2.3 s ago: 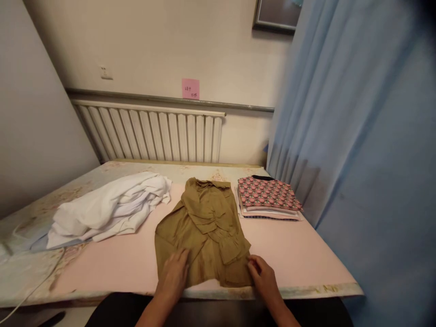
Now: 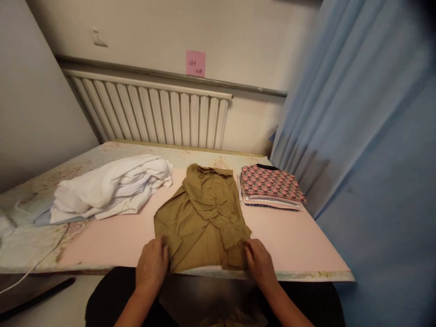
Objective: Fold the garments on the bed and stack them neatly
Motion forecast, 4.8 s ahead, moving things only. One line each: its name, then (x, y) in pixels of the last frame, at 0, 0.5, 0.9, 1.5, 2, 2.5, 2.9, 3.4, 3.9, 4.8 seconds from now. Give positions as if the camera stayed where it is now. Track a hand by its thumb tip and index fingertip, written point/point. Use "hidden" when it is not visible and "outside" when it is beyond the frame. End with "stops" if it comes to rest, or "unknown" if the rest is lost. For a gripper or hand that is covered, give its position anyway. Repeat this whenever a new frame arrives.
olive green blouse: (204, 217) (206, 216) (206, 215) (206, 216) (207, 216) (206, 216) (206, 219) (204, 222) (203, 225) (202, 206)
left hand: (165, 246)/(165, 239) (191, 240)/(197, 237) (200, 247)/(203, 245) (199, 263)/(206, 257) (203, 260)/(210, 256) (182, 251)/(182, 246) (169, 249)/(163, 241) (158, 263)/(154, 248) (158, 246)/(155, 237) (170, 208)/(172, 207)
right hand: (248, 248)/(243, 243) (232, 257)/(224, 257) (233, 257)/(223, 256) (233, 258)/(224, 256) (233, 257)/(223, 256) (231, 257)/(225, 257) (256, 244)/(256, 236) (256, 250)/(250, 238) (246, 237)/(240, 230) (218, 179)/(214, 179)

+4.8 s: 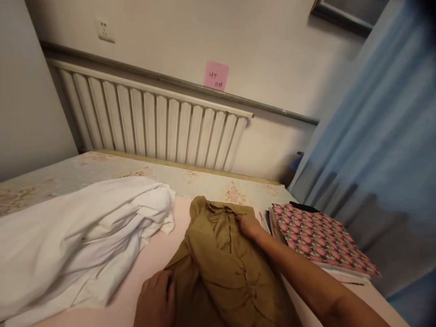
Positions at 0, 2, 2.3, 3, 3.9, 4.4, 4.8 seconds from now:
olive green blouse: (223, 272) (209, 265) (208, 266) (218, 268) (222, 293) (223, 309) (224, 314)
right hand: (241, 219)/(236, 219) (203, 197)/(200, 194) unknown

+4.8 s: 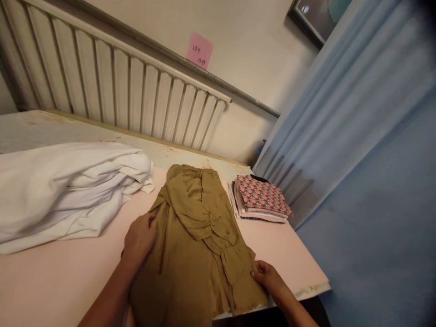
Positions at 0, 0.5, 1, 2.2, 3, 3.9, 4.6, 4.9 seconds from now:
olive green blouse: (193, 238) (193, 239) (191, 237) (188, 238) (188, 239) (199, 227) (199, 231) (196, 232)
left hand: (154, 220)/(155, 216) (154, 220)/(155, 217) (146, 221)/(144, 214) (127, 247)/(134, 244) unknown
right hand: (250, 274)/(253, 272) (260, 272)/(260, 268) (220, 225)/(217, 223) (227, 182)/(228, 186) (222, 163)/(223, 164) (237, 157)/(235, 158) (223, 178)/(222, 182) (200, 222)/(199, 221)

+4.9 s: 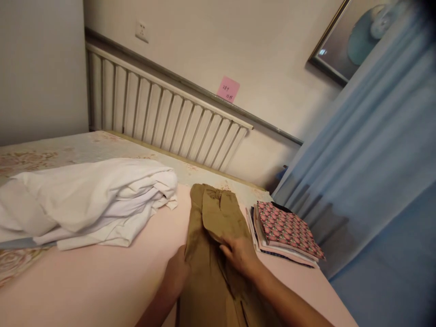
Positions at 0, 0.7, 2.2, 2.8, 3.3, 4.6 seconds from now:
right hand: (223, 248)/(221, 245) (216, 308)/(204, 301) (244, 287)/(239, 269) stops

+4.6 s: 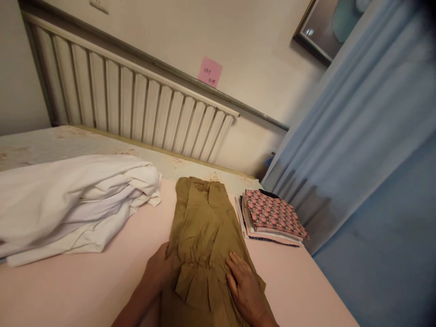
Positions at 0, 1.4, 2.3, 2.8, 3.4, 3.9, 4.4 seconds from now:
olive green blouse: (204, 249) (209, 257) (223, 269) (220, 272) (220, 271) (211, 258) (214, 261)
left hand: (174, 253)/(176, 244) (175, 275)/(176, 262) outside/(187, 317) outside outside/(151, 320) (200, 296)/(201, 269) (203, 295)/(203, 269)

